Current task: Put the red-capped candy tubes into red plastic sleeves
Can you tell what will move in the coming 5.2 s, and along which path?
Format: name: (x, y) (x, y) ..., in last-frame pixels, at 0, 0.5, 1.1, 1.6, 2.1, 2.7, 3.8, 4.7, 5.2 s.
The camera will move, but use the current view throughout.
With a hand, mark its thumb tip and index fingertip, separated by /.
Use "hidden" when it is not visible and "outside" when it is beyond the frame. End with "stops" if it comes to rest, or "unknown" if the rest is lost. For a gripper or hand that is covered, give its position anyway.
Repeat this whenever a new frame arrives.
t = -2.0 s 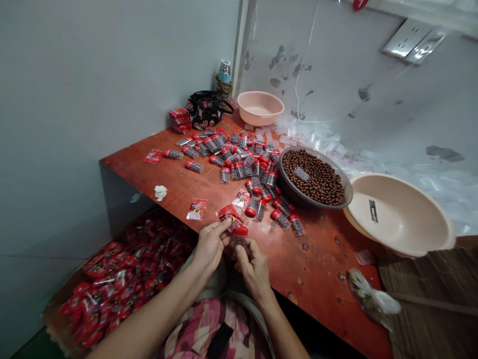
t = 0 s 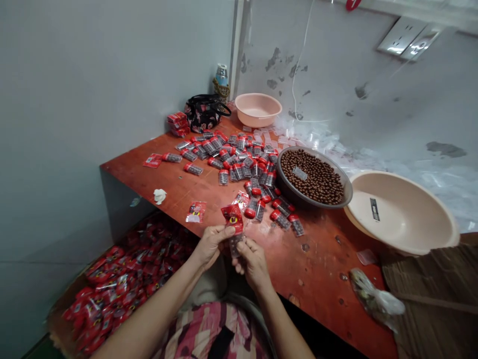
red-capped candy tube: (236, 239) (233, 238) (236, 260) (230, 234) (232, 233) (231, 240) (228, 235) (169, 245) hidden
red plastic sleeve: (233, 218) (227, 219) (237, 235) (219, 216) (224, 215) (224, 222) (225, 223) (169, 239) hidden
left hand: (235, 228)/(240, 238) (233, 228)/(238, 237) (241, 244)/(243, 251) (225, 222)/(228, 227) (231, 228)/(234, 234) (232, 228)/(237, 231) (234, 233)/(240, 234) (175, 251)/(184, 248) (199, 216)/(203, 208)
right hand: (239, 243)/(236, 252) (237, 243)/(236, 252) (244, 217)/(245, 213) (240, 245)/(238, 242) (239, 242)/(238, 238) (237, 244)/(237, 246) (235, 245)/(235, 246) (227, 239)/(230, 238) (217, 238)/(217, 243)

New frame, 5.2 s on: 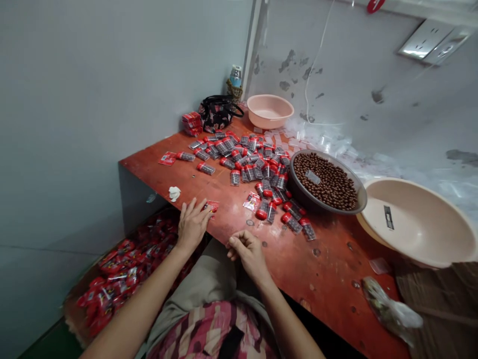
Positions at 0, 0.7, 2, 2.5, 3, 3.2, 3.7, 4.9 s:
red-capped candy tube: (308, 229) (308, 229) (250, 249) (248, 244) (250, 243) (252, 240) (248, 240) (245, 261)
red plastic sleeve: (211, 206) (222, 216) (239, 222) (244, 223) (248, 222) (249, 221) (246, 220) (251, 237)
left hand: (213, 215)/(217, 207) (220, 221)/(225, 221) (238, 226)/(238, 228) (246, 229)/(247, 233) (251, 233)/(253, 243) (251, 234)/(253, 241) (249, 231)/(252, 237) (248, 249)/(245, 257)
right hand: (233, 237)/(232, 242) (228, 216)/(233, 209) (249, 258)/(246, 255) (248, 252)/(245, 251) (251, 248)/(247, 253) (252, 246)/(249, 250) (249, 244)/(245, 249) (254, 223)/(255, 218)

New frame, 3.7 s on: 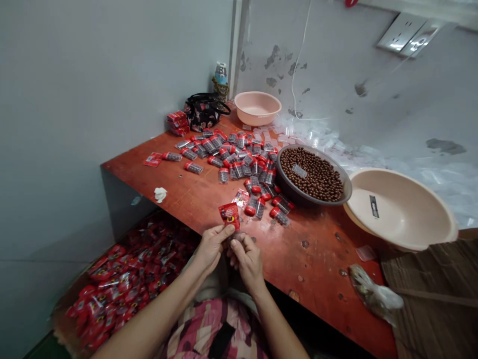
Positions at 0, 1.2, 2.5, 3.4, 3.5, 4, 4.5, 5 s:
red-capped candy tube: (232, 236) (229, 258) (225, 236) (224, 234) (224, 236) (226, 235) (231, 235) (223, 238)
red plastic sleeve: (229, 216) (235, 233) (221, 215) (219, 214) (219, 216) (225, 215) (227, 218) (222, 224)
left hand: (234, 227)/(237, 233) (233, 245)/(231, 254) (225, 226)/(229, 231) (221, 225)/(228, 227) (222, 226)/(229, 229) (224, 225)/(228, 228) (229, 232)/(232, 236) (230, 234)/(238, 233)
right hand: (234, 240)/(232, 245) (238, 218)/(240, 214) (231, 244)/(231, 242) (229, 243)/(229, 240) (230, 242)/(230, 241) (230, 245)/(227, 236) (234, 242)/(230, 240) (228, 247)/(223, 244)

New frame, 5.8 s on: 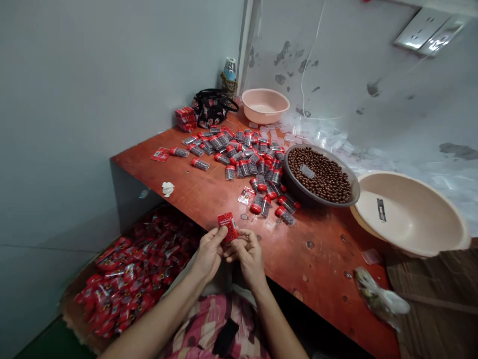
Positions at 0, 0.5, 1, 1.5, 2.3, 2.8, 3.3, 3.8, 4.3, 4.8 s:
red-capped candy tube: (231, 237) (195, 236) hidden hidden hidden hidden hidden hidden hidden hidden
red plastic sleeve: (227, 226) (191, 226) hidden hidden hidden hidden hidden hidden hidden hidden
red-capped candy tube: (266, 207) (266, 207) (266, 207) (266, 207) (267, 205) (254, 224) (238, 235) stops
red plastic sleeve: (246, 196) (246, 196) (246, 196) (231, 208) (227, 222) (222, 215) (228, 214) (227, 212) (229, 212) (235, 210)
left hand: (226, 228)/(233, 232) (193, 228)/(197, 228) (229, 211)/(231, 195) (225, 216)/(230, 208) (227, 224)/(225, 230) (224, 213)/(223, 219) (227, 213)/(228, 215) (226, 213)/(227, 213) (228, 213)/(229, 214) (235, 212)/(237, 216)
right hand: (234, 239)/(238, 233) (201, 238)/(204, 229) (224, 238)/(221, 236) (242, 224)/(238, 224) (255, 205)/(261, 203) (258, 229)/(254, 227) (242, 243)/(240, 239) (244, 242)/(242, 239) (242, 241)/(240, 238) (242, 239)/(240, 236)

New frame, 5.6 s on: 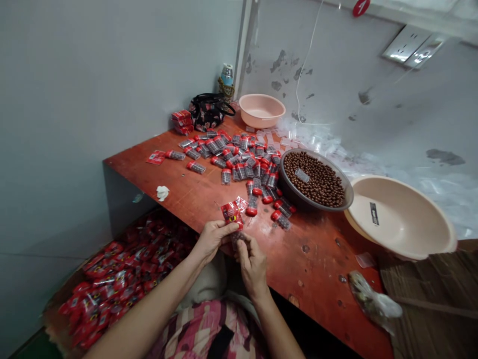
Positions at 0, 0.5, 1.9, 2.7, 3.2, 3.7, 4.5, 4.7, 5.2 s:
red-capped candy tube: (237, 234) (234, 236) (231, 234) (230, 237) (229, 237) (228, 237) (230, 240) (224, 241) (222, 242)
red plastic sleeve: (232, 214) (230, 217) (227, 216) (226, 220) (228, 218) (227, 217) (225, 221) (217, 225) (215, 227)
left hand: (238, 225)/(237, 229) (236, 228)/(239, 232) (229, 230)/(233, 236) (224, 233)/(231, 240) (222, 237)/(224, 233) (224, 238)/(226, 237) (226, 235)/(231, 241) (224, 232)/(230, 235) (225, 234)/(230, 236)
right hand: (241, 242)/(239, 235) (241, 241)/(237, 237) (236, 241)/(236, 239) (238, 237)/(235, 241) (238, 239)/(237, 241) (238, 238)/(236, 240) (238, 240)/(236, 240) (232, 245)/(231, 243) (227, 250)/(227, 246)

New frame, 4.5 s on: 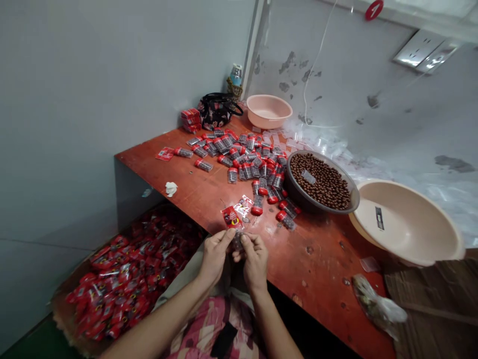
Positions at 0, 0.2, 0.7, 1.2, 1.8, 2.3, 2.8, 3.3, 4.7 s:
red-capped candy tube: (237, 237) (231, 238) (229, 239) (229, 238) (200, 236) hidden hidden hidden hidden
red plastic sleeve: (232, 218) (225, 222) (222, 224) (225, 226) (193, 229) hidden hidden hidden hidden
red-capped candy tube: (257, 204) (257, 204) (257, 204) (257, 204) (257, 204) (257, 204) (257, 204) (257, 204) (243, 236)
red plastic sleeve: (244, 206) (244, 206) (244, 206) (244, 206) (244, 206) (244, 206) (246, 205) (236, 230) (239, 214)
left hand: (233, 232)/(238, 238) (232, 228)/(237, 232) (233, 231)/(237, 233) (233, 233)/(236, 239) (198, 236)/(205, 233) (236, 219)/(237, 205) (241, 213)/(246, 206) (237, 231)/(237, 237) (239, 216)/(239, 223)
right hand: (245, 237)/(243, 237) (239, 242)/(237, 240) (234, 247)/(234, 242) (236, 244)/(236, 239) (221, 245)/(227, 239) (233, 243)/(232, 244) (254, 220)/(254, 215) (246, 215)/(247, 213) (243, 240)/(240, 242)

